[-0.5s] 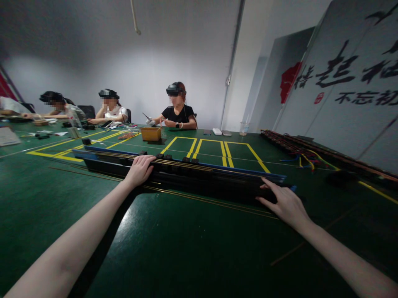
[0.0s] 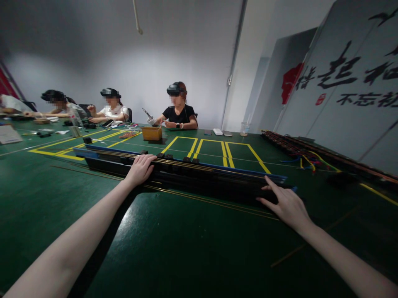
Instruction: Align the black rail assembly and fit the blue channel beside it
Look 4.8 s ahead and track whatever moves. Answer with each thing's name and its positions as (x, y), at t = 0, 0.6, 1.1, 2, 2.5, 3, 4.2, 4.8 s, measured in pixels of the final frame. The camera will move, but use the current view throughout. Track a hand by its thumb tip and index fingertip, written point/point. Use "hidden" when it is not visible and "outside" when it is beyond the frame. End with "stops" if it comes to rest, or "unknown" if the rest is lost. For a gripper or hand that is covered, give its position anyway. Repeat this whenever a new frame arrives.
left hand: (153, 165)/(157, 158) (157, 169)/(164, 159) (154, 165)/(158, 159) (153, 165)/(157, 159) (146, 160)/(147, 157) (150, 163)/(152, 158) (148, 162)/(152, 158) (148, 161)/(149, 157)
right hand: (260, 198)/(264, 176) (260, 197)/(259, 177) (259, 197)/(255, 183) (264, 201)/(261, 200) stops

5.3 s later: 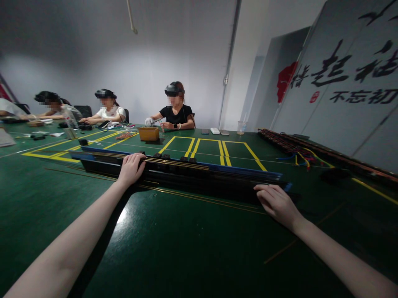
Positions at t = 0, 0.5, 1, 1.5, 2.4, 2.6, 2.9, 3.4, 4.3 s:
left hand: (144, 162)/(146, 158) (144, 162)/(145, 158) (151, 159)/(152, 156) (224, 210)/(237, 204) (210, 200)/(210, 205) (208, 200)/(208, 206) (212, 200)/(221, 198) (212, 198)/(214, 202) (205, 204)/(211, 206)
right hand: (261, 196)/(257, 198) (262, 196)/(257, 198) (258, 194)/(256, 198) (224, 201)/(233, 216) (213, 209)/(223, 215) (212, 207)/(223, 214) (212, 201)/(217, 210) (213, 202)/(221, 210) (210, 207)/(217, 213)

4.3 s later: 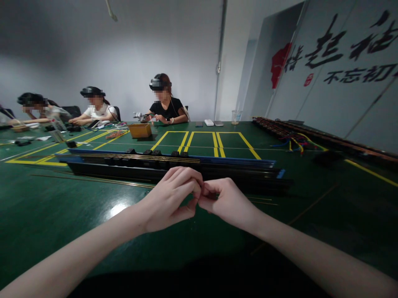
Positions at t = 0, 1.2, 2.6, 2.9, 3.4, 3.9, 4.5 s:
blue channel with black blocks: (172, 156) (174, 156) (183, 150) (197, 138) (182, 167) (178, 183) (177, 181)
black rail assembly: (165, 167) (165, 167) (165, 167) (165, 167) (165, 167) (165, 167) (184, 160)
left hand: (191, 198)/(197, 200) (148, 148)/(143, 152) (157, 147)/(150, 143) (150, 139)/(152, 124) (130, 159)/(128, 135) (127, 179)/(133, 160) (132, 180)/(138, 161)
right hand: (198, 201)/(205, 206) (231, 161)/(230, 163) (229, 151)/(241, 153) (251, 143)/(261, 142) (246, 189)/(258, 188) (238, 202)/(243, 200) (238, 197)/(243, 196)

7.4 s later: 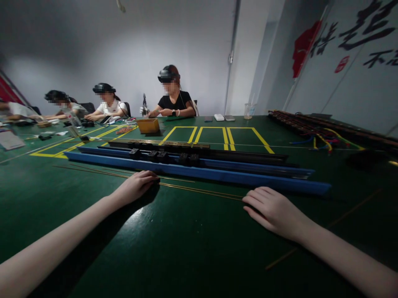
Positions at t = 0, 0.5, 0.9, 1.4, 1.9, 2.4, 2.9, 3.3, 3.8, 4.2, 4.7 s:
short brass rod: (326, 227) (326, 227) (326, 227) (326, 227) (326, 227) (326, 227) (307, 234) (291, 225) (275, 220) (268, 219) (289, 176)
left hand: (154, 182)/(160, 180) (157, 192)/(165, 181) (134, 181)/(136, 180) (136, 181)/(139, 181) (136, 180)/(139, 180) (138, 181)/(140, 181) (117, 170)/(118, 166) (146, 186)/(151, 182) (168, 210)/(177, 208) (163, 203)/(172, 199) (181, 164)/(188, 159)
right hand: (248, 207)/(243, 205) (254, 205)/(249, 201) (253, 202)/(248, 200) (257, 201)/(248, 200) (256, 200)/(249, 201) (304, 222)/(296, 222) (298, 229)/(292, 231) (250, 222)/(248, 225) (213, 213)/(213, 213) (204, 206)/(201, 204) (217, 167)/(219, 172)

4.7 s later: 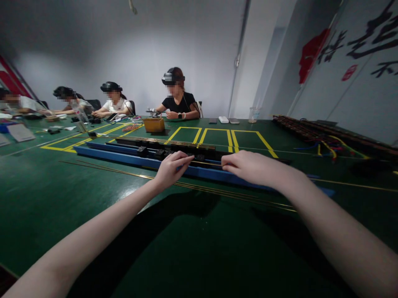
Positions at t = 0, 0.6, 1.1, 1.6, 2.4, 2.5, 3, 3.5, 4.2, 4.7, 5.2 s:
short brass rod: (298, 178) (298, 167) (298, 168) (266, 167) (254, 165) (255, 164) (252, 163) (252, 164) (250, 163) (248, 164) (246, 165)
left hand: (189, 163)/(196, 159) (200, 168)/(207, 155) (198, 167)/(206, 157) (193, 163)/(200, 157) (187, 158)/(193, 155) (186, 156)/(190, 154) (175, 151)/(176, 153) (173, 151)/(171, 154) stops
right hand: (224, 168)/(226, 173) (236, 161)/(236, 165) (231, 162)/(230, 165) (227, 164)/(225, 166) (236, 162)/(243, 166) (238, 160)/(246, 165) (256, 153)/(265, 164) (258, 155)/(264, 166) (254, 157)/(265, 163) (257, 171)/(261, 169) (255, 172)/(257, 170)

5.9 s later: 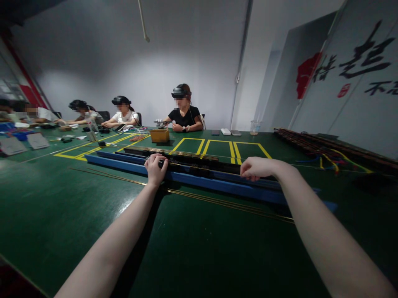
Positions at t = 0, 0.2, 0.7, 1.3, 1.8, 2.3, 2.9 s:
short brass rod: (233, 174) (230, 173) (229, 173) (226, 172) (217, 172) (215, 171) (209, 170)
left hand: (167, 160)/(166, 160) (164, 160)/(163, 161) (160, 159)/(159, 162) (153, 160)/(153, 158) (154, 160)/(151, 155) (158, 161)/(158, 160) (157, 159)/(156, 161)
right hand: (243, 178)/(243, 179) (240, 177)/(240, 179) (250, 170)/(250, 172) (258, 171)/(270, 176) (250, 182)/(257, 181) (250, 177)/(253, 178) (243, 179)/(247, 179)

